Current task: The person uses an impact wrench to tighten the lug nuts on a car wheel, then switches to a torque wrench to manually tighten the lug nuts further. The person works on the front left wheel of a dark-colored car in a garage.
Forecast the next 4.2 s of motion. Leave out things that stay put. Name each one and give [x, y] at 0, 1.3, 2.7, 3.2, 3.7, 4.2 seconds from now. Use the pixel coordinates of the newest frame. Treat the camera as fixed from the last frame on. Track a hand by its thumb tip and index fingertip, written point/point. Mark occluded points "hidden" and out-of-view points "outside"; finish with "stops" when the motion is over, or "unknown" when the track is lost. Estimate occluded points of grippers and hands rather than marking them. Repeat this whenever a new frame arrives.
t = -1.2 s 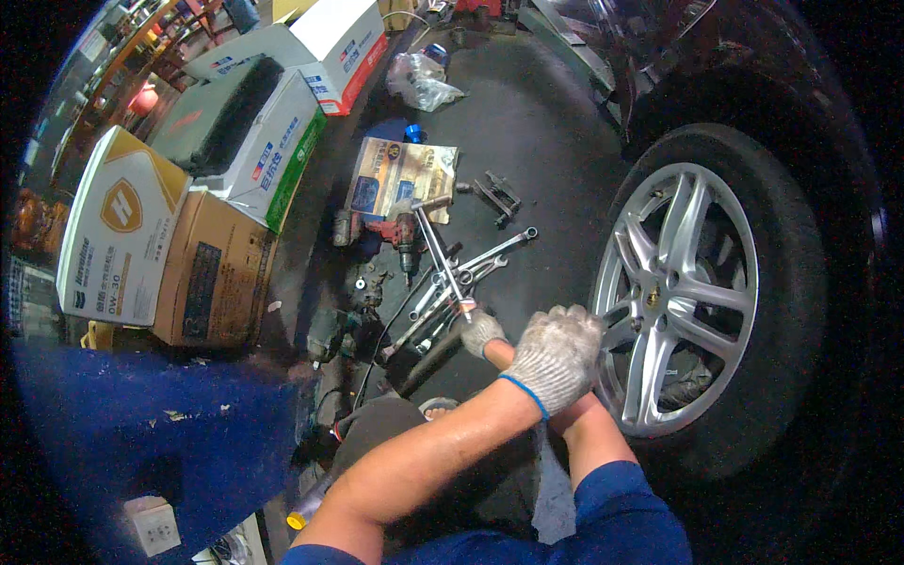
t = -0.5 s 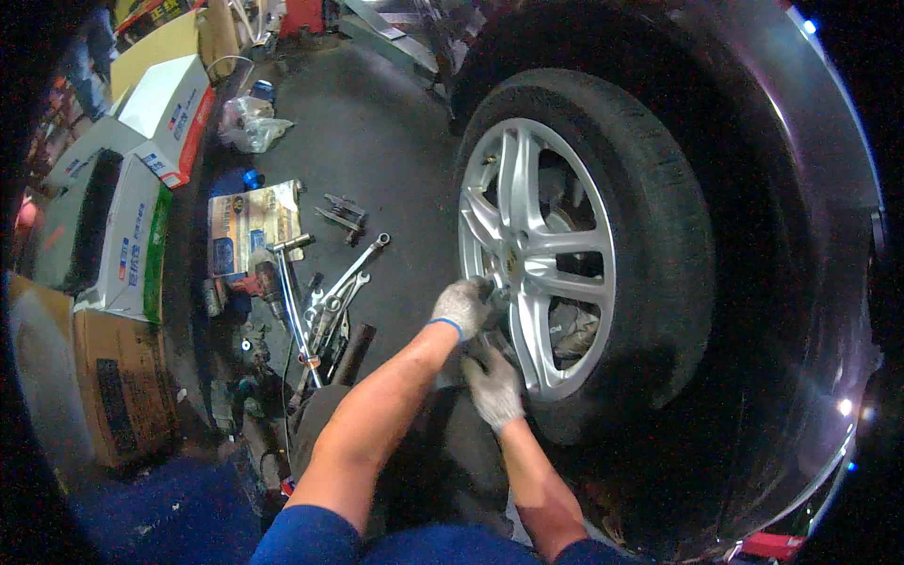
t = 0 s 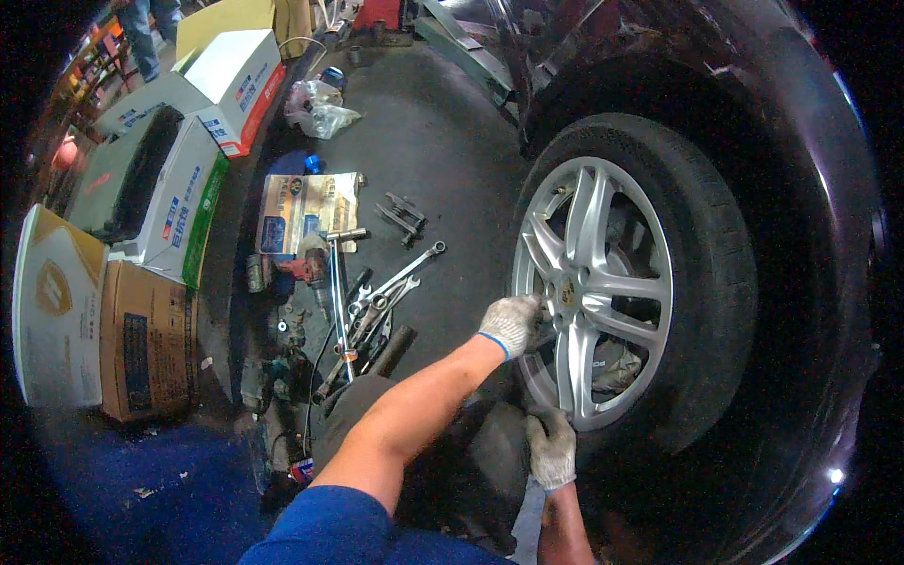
dark metal brake piston spreader: [403, 218] [407, 217] [323, 326] stops
small metal socket: [362, 179] [362, 179] [364, 183] [379, 298] hidden hidden
left hand: [540, 325]/[535, 313] [451, 333]/[454, 340] [494, 330]/[497, 338] [459, 340]/[459, 355] [389, 409]/[396, 423] [318, 458]/[319, 447]
right hand: [530, 419]/[533, 409] [406, 228]/[418, 196] [371, 192]/[369, 172] [390, 320]/[387, 306] [400, 371]/[405, 367] [435, 405]/[445, 394]

